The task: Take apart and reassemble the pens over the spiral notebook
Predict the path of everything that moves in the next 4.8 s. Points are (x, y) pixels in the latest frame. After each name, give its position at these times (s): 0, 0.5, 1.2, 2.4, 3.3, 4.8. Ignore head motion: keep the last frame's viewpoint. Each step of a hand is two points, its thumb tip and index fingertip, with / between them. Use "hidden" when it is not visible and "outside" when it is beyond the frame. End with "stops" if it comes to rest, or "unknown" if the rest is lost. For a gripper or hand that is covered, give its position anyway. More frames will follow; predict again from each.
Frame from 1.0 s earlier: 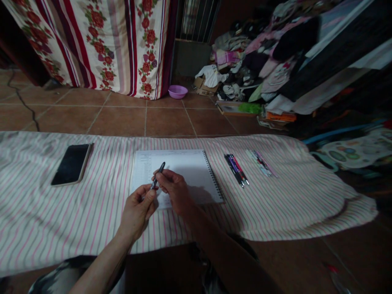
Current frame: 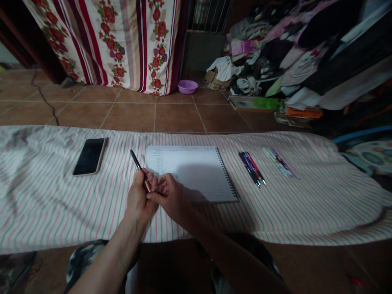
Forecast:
black and copper pen: (141, 171) (143, 172) (141, 168) (146, 170) (153, 170) (157, 191)
left hand: (142, 168)/(148, 173) (145, 168)/(150, 173) (144, 171)/(148, 173) (152, 173)/(156, 173) (154, 176)/(158, 174) (159, 195)/(161, 188)
right hand: (148, 197)/(158, 187) (153, 194)/(154, 199) (156, 187)/(150, 189) (158, 177)/(156, 186) (161, 175)/(164, 182) (167, 194)/(165, 188)

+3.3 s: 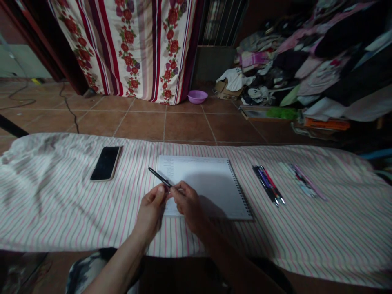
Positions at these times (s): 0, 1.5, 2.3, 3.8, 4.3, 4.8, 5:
black and copper pen: (164, 181) (167, 202) (167, 221) (169, 217) (169, 210) (173, 212) (174, 209)
left hand: (165, 187)/(169, 186) (169, 207)/(170, 200) (169, 226)/(175, 216) (169, 221)/(177, 212) unknown
right hand: (171, 187)/(174, 194) (177, 207)/(174, 200) (181, 218)/(187, 238) (177, 208)/(184, 230) (179, 211)/(176, 207) (179, 207)/(185, 222) (180, 203)/(178, 209)

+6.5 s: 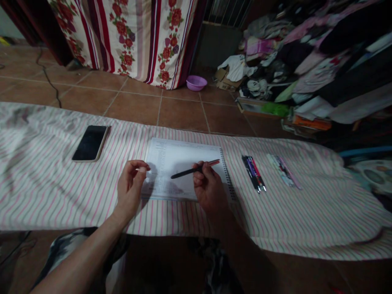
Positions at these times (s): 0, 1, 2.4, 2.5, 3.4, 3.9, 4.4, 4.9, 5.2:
black and copper pen: (195, 170) (168, 173) (154, 166) (153, 167) (152, 172) (154, 171) (152, 169) stops
left hand: (145, 167)/(147, 167) (166, 180)/(161, 176) (150, 166)/(151, 162) (151, 166)/(151, 162) (154, 168)/(154, 169) (156, 170)/(158, 173) (152, 166)/(154, 163) (149, 166)/(151, 163) (147, 166)/(150, 163)
right hand: (204, 160)/(201, 164) (176, 163)/(176, 166) (179, 168)/(175, 167) (178, 169)/(174, 168) (171, 181)/(169, 192) (173, 178)/(173, 194) (159, 178)/(157, 191) (166, 181)/(153, 179) (164, 185)/(158, 173)

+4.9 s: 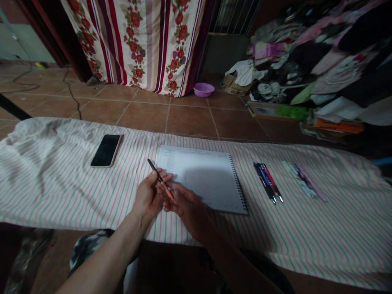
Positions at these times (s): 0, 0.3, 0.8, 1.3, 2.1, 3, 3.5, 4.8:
black and copper pen: (160, 180) (159, 178) (159, 178) (159, 178) (176, 186) (183, 190) (185, 189) (184, 185)
left hand: (157, 173)/(160, 171) (156, 173)/(159, 170) (157, 173)/(159, 170) (157, 173)/(159, 170) (174, 182)/(184, 188) (182, 189)/(187, 193) (185, 193)/(186, 197) (182, 189)/(183, 196)
right hand: (174, 188)/(162, 186) (172, 192)/(166, 180) (169, 194)/(163, 183) (165, 195)/(161, 184) (188, 175)/(180, 177) (192, 174)/(186, 176) (196, 171)/(190, 173) (184, 178)/(183, 176)

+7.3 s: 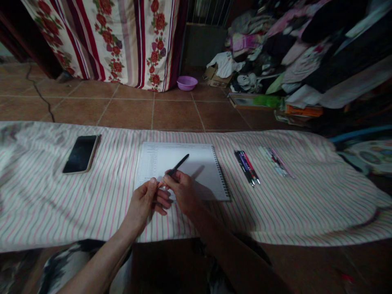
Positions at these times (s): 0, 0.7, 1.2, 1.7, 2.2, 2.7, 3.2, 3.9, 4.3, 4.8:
left hand: (162, 180)/(163, 188) (159, 181)/(165, 197) (162, 185)/(164, 193) (157, 185)/(163, 198) (161, 184)/(162, 185) (165, 185)/(163, 186) (165, 185)/(163, 186) (164, 186)/(163, 186) (164, 184)/(162, 185) (164, 186)/(161, 189)

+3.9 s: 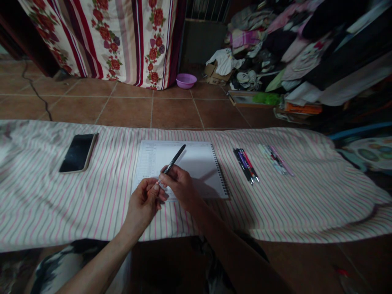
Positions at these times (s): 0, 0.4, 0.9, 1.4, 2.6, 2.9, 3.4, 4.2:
black and copper pen: (168, 167) (170, 168) (167, 171) (162, 171) (161, 172) (159, 175) (157, 175) (162, 173)
left hand: (162, 184)/(161, 185) (162, 182)/(161, 184) (163, 184)/(159, 188) (160, 182)/(156, 187) (163, 185)/(161, 195) stops
right hand: (160, 175)/(162, 173) (161, 174)/(163, 174) (158, 178)/(161, 177) (163, 168)/(153, 178) (159, 178)/(153, 182) (157, 180)/(151, 182) (156, 180)/(151, 184) (160, 172)/(154, 177)

